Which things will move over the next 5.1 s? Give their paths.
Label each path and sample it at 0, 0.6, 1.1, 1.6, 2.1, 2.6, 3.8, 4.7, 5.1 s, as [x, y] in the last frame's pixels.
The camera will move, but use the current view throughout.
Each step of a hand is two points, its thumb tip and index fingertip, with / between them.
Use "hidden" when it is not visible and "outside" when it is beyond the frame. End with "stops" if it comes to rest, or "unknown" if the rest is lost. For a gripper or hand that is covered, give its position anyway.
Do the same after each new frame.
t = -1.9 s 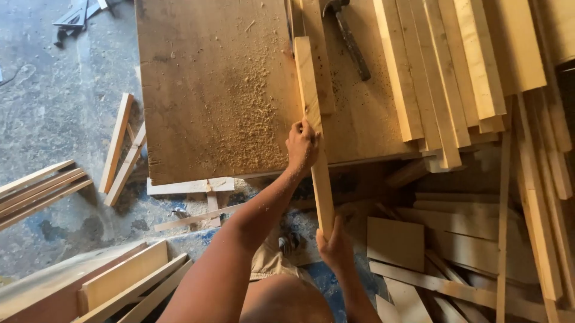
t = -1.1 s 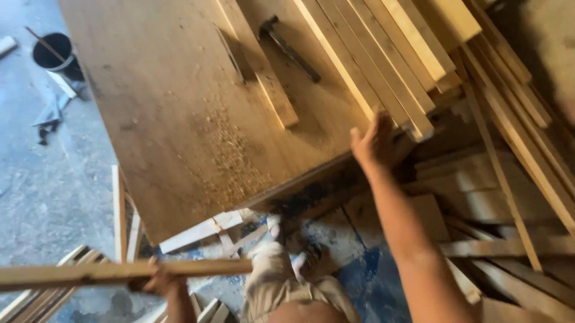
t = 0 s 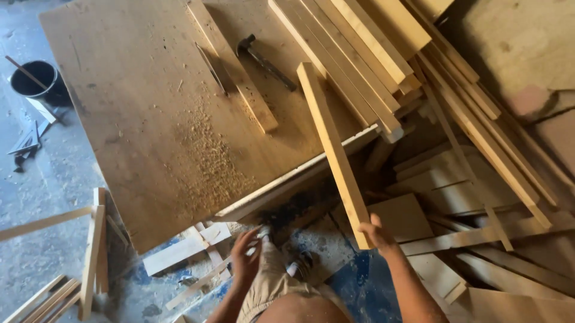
light wooden beam: [334, 154] [291, 216] [304, 222] [302, 212] [296, 208] [280, 172] [259, 149] [254, 135] [253, 130]
left hand: [261, 241]/[262, 229] [299, 212]/[289, 207] [306, 211]/[295, 208] [283, 213]/[274, 203] [293, 202]/[288, 188] [284, 171]/[265, 160] [271, 146]/[248, 137] [281, 154]/[259, 144] [277, 148]/[255, 138]
right hand: [358, 228]/[359, 219] [348, 299]/[338, 288] [358, 285]/[341, 291] [363, 285]/[357, 283] [345, 307]/[346, 276] [319, 260]/[329, 228] [299, 230]/[307, 200] [296, 216]/[305, 187] [294, 208]/[303, 182]

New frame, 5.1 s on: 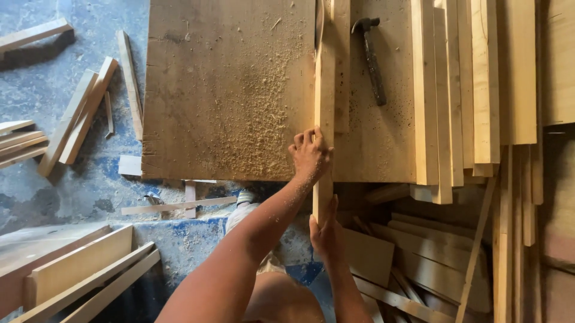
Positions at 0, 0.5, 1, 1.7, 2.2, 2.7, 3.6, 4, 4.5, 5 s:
light wooden beam: [324, 121] [324, 113] [326, 106] [325, 92] [325, 85] [322, 88] [323, 79] [323, 74] [322, 69] [324, 68]
left hand: [332, 151]/[318, 128] [332, 137]/[316, 113] [331, 156]/[319, 130] [329, 145]/[318, 117] [330, 134]/[317, 108] [332, 132]/[322, 116] [330, 128]/[320, 116] [329, 132]/[320, 119] [327, 128]/[320, 113] [326, 124]/[319, 116]
right hand: [313, 217]/[335, 197] [313, 203]/[334, 185] [313, 193]/[335, 177] [315, 183]/[335, 166] [314, 176]/[335, 155] [321, 171]/[329, 169] [324, 163]/[328, 149] [325, 164]/[328, 141] [324, 157]/[327, 130] [316, 160]/[325, 147]

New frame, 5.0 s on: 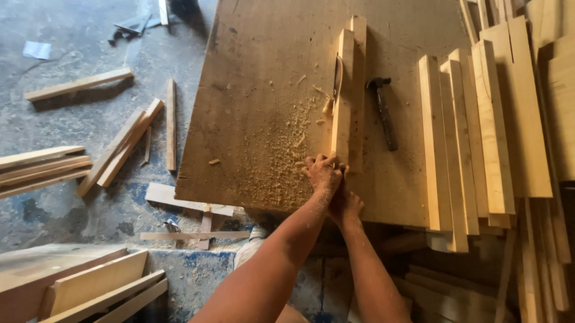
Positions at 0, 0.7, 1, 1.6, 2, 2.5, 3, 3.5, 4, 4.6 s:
light wooden beam: [341, 117] [340, 109] [340, 104] [341, 98] [353, 97] [408, 259] [352, 242] [337, 232] [337, 209] [337, 200]
left hand: [341, 166]/[336, 158] [340, 166]/[336, 168] [337, 160]/[334, 161] [334, 157]/[336, 156] [351, 150]/[348, 141] [350, 177]/[384, 165] [366, 260]/[344, 219] [341, 230]/[334, 206] [346, 213]/[332, 186] [346, 209]/[333, 182]
right hand: [330, 198]/[339, 186] [338, 190]/[337, 177] [335, 185]/[339, 162] [340, 174]/[333, 160] [351, 163]/[364, 136] outside/[436, 270] [315, 322]/[348, 303] outside/[346, 309] [323, 301]/[347, 281] [322, 297]/[346, 274]

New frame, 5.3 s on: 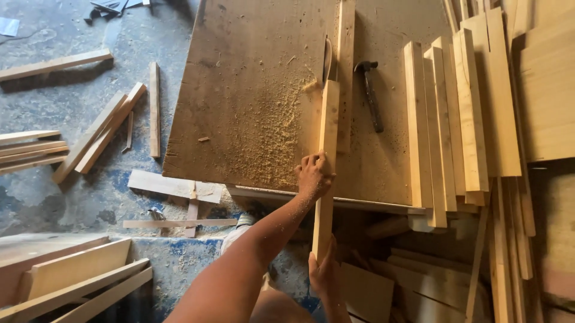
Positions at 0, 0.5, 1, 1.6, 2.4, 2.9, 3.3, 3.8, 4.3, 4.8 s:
light wooden beam: [326, 169] [327, 161] [330, 153] [330, 145] [331, 138] [332, 130] [332, 120] [332, 114] [332, 111] [334, 107]
left hand: [335, 176]/[324, 153] [337, 170]/[325, 148] [339, 190]/[326, 167] [339, 175]/[326, 156] [338, 177]/[326, 156] [337, 170]/[326, 149] [336, 161]/[326, 141] [335, 157]/[326, 136] [337, 152]/[327, 131] [335, 156]/[327, 136]
right hand: [312, 255]/[333, 235] [313, 248]/[334, 230] [318, 242]/[337, 226] [318, 229]/[334, 212] [320, 220]/[325, 206] [320, 204]/[337, 192] [320, 196]/[339, 184] [320, 189]/[339, 175] [320, 185]/[334, 166] [324, 182]/[335, 166]

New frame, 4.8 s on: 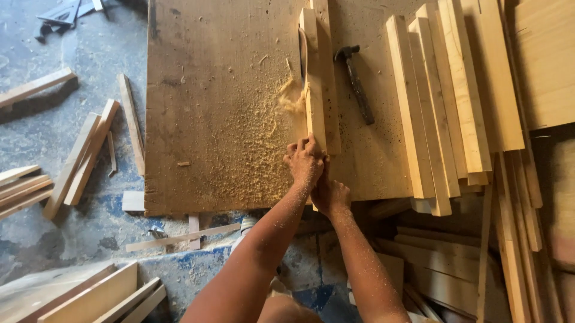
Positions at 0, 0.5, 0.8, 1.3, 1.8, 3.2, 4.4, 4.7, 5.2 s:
light wooden beam: [314, 104] [313, 100] [314, 97] [315, 90] [316, 91] [84, 168] [55, 160] stops
light wooden beam: [410, 106] [410, 106] [410, 106] [410, 106] [410, 106] [405, 130] [323, 216] [321, 204] [310, 191]
left hand: [324, 156]/[313, 136] [319, 157]/[314, 141] [318, 155]/[315, 137] [318, 152]/[314, 130] [344, 175]/[315, 147] [113, 213]/[86, 180] [335, 225]/[315, 196] [331, 207]/[315, 187] [317, 193]/[305, 174]
right hand: [316, 187]/[325, 168] [318, 186]/[319, 182] [321, 180]/[321, 175] [321, 171]/[319, 173] [333, 221]/[334, 194] [408, 221]/[423, 200] [323, 317]/[340, 302] [321, 303]/[346, 280] [310, 294]/[334, 269]

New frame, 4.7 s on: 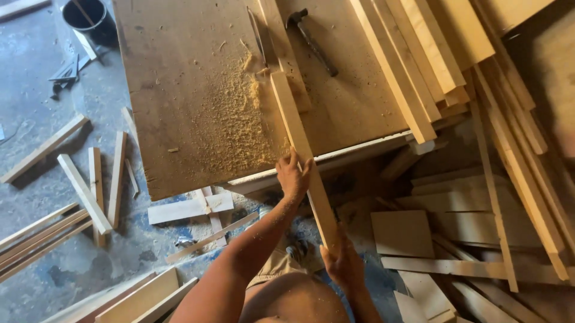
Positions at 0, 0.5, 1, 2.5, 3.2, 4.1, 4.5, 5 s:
light wooden beam: [305, 161] [292, 153] [290, 145] [294, 127] [293, 119] [288, 102] [287, 96] [284, 88]
left hand: [312, 161]/[293, 147] [296, 151]/[282, 138] [302, 139]/[280, 127] [300, 119]/[280, 108] [306, 133]/[286, 118] [299, 116]/[282, 103] [303, 125]/[286, 111] [305, 133]/[288, 117]
right hand: [322, 249]/[342, 223] [312, 244]/[330, 217] [308, 235]/[324, 206] [307, 206]/[322, 178] [306, 196]/[320, 170] [301, 178]/[315, 152] [300, 171]/[311, 145] [295, 160]/[309, 140]

